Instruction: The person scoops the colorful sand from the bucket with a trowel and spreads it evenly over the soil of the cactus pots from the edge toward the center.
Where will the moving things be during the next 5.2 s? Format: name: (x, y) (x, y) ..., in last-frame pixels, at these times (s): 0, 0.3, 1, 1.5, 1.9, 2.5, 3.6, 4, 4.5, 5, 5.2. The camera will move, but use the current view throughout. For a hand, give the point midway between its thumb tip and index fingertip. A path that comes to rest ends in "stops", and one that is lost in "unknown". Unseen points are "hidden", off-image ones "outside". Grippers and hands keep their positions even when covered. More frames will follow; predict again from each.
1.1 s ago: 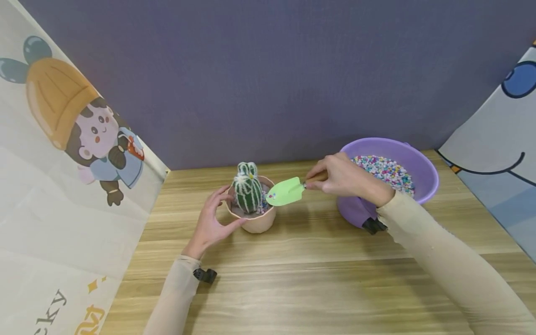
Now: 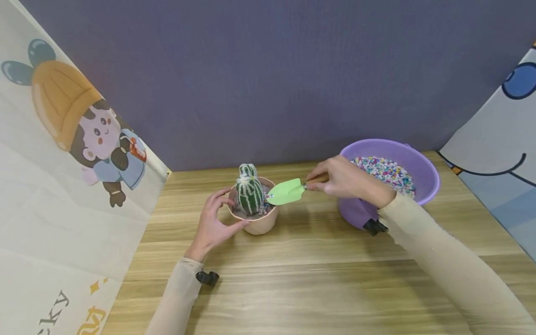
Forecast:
green trowel with wooden handle: (294, 190) (293, 188) (294, 188) (304, 182) (322, 175) (348, 170) (394, 174) (413, 169) (389, 177) stops
left hand: (242, 216) (242, 216) (242, 216) (242, 212) (247, 214) (300, 218) (355, 187) stops
right hand: (309, 186) (308, 186) (309, 186) (322, 181) (342, 175) (372, 170) (418, 174) (436, 172) (407, 177) stops

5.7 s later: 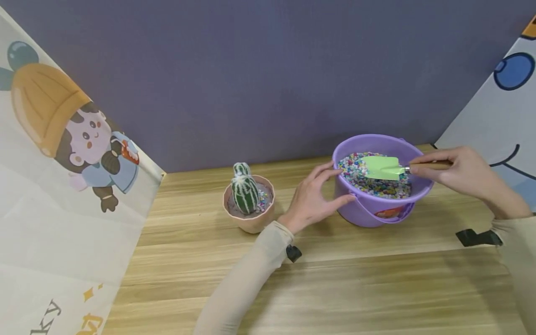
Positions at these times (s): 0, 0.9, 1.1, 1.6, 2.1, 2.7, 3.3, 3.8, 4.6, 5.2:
green trowel with wooden handle: (392, 168) (398, 168) (398, 168) (399, 168) (392, 168) (379, 167) (369, 168) (356, 172) (338, 178) (322, 180)
left hand: (352, 184) (351, 184) (351, 185) (351, 184) (334, 186) (320, 190) (313, 195) (301, 202) (242, 210) (226, 197)
right hand: (415, 167) (422, 167) (422, 167) (423, 166) (419, 167) (406, 165) (397, 167) (383, 170) (361, 176) (344, 176)

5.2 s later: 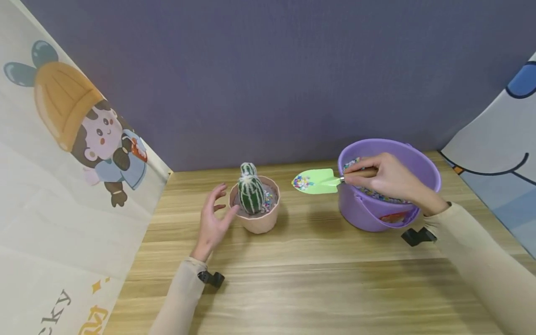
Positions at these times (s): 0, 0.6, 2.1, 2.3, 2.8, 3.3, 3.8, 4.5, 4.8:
green trowel with wooden handle: (327, 181) (315, 175) (298, 180) (297, 181) (297, 184) (298, 184) stops
left hand: (233, 196) (240, 198) (245, 205) (244, 203) (244, 203) (246, 210) (247, 213) stops
right hand: (349, 179) (335, 171) (312, 176) (311, 177) (312, 179) stops

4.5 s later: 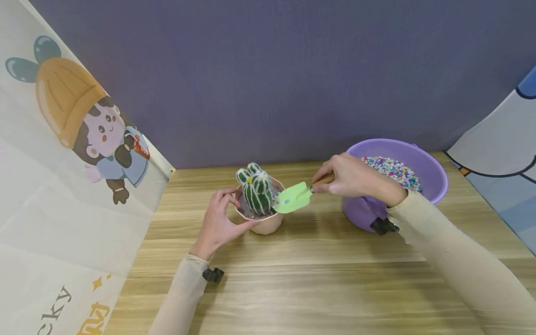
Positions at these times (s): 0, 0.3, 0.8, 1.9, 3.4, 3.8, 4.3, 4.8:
green trowel with wooden handle: (301, 195) (301, 193) (302, 194) (310, 188) (372, 172) (393, 170) (413, 171) (415, 175)
left hand: (249, 218) (250, 219) (248, 216) (241, 210) (333, 214) (358, 204) (364, 185) (365, 186)
right hand: (316, 188) (316, 188) (317, 188) (327, 184) (399, 173) (421, 173) (442, 169) (439, 173)

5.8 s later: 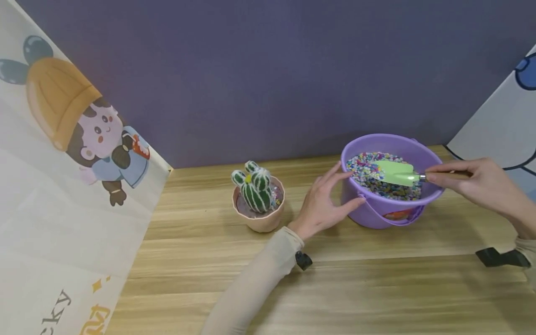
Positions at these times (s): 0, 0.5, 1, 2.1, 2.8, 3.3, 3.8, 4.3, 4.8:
green trowel with wooden handle: (405, 174) (407, 172) (407, 172) (405, 172) (385, 172) (371, 171) (345, 172) (325, 177) (311, 181)
left hand: (363, 186) (362, 186) (363, 186) (359, 185) (335, 200) (294, 212) (252, 207) (237, 204) (244, 204)
right hand: (432, 174) (433, 173) (434, 173) (433, 172) (413, 170) (400, 171) (370, 170) (347, 172) (330, 175)

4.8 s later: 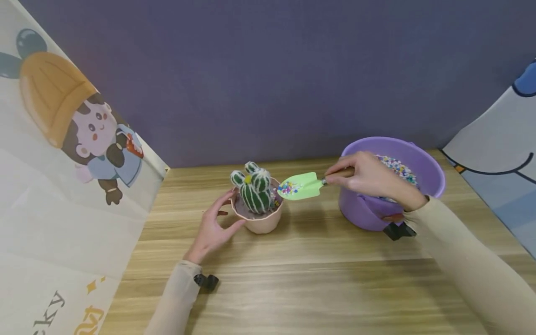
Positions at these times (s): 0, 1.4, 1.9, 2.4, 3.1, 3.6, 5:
green trowel with wooden handle: (310, 185) (299, 189) (300, 189) (301, 190) (303, 196) (304, 196) (308, 197)
left hand: (241, 207) (240, 211) (243, 212) (243, 213) (244, 221) stops
right hand: (329, 181) (315, 184) (316, 185) (316, 186) (318, 192) (319, 192) (324, 192)

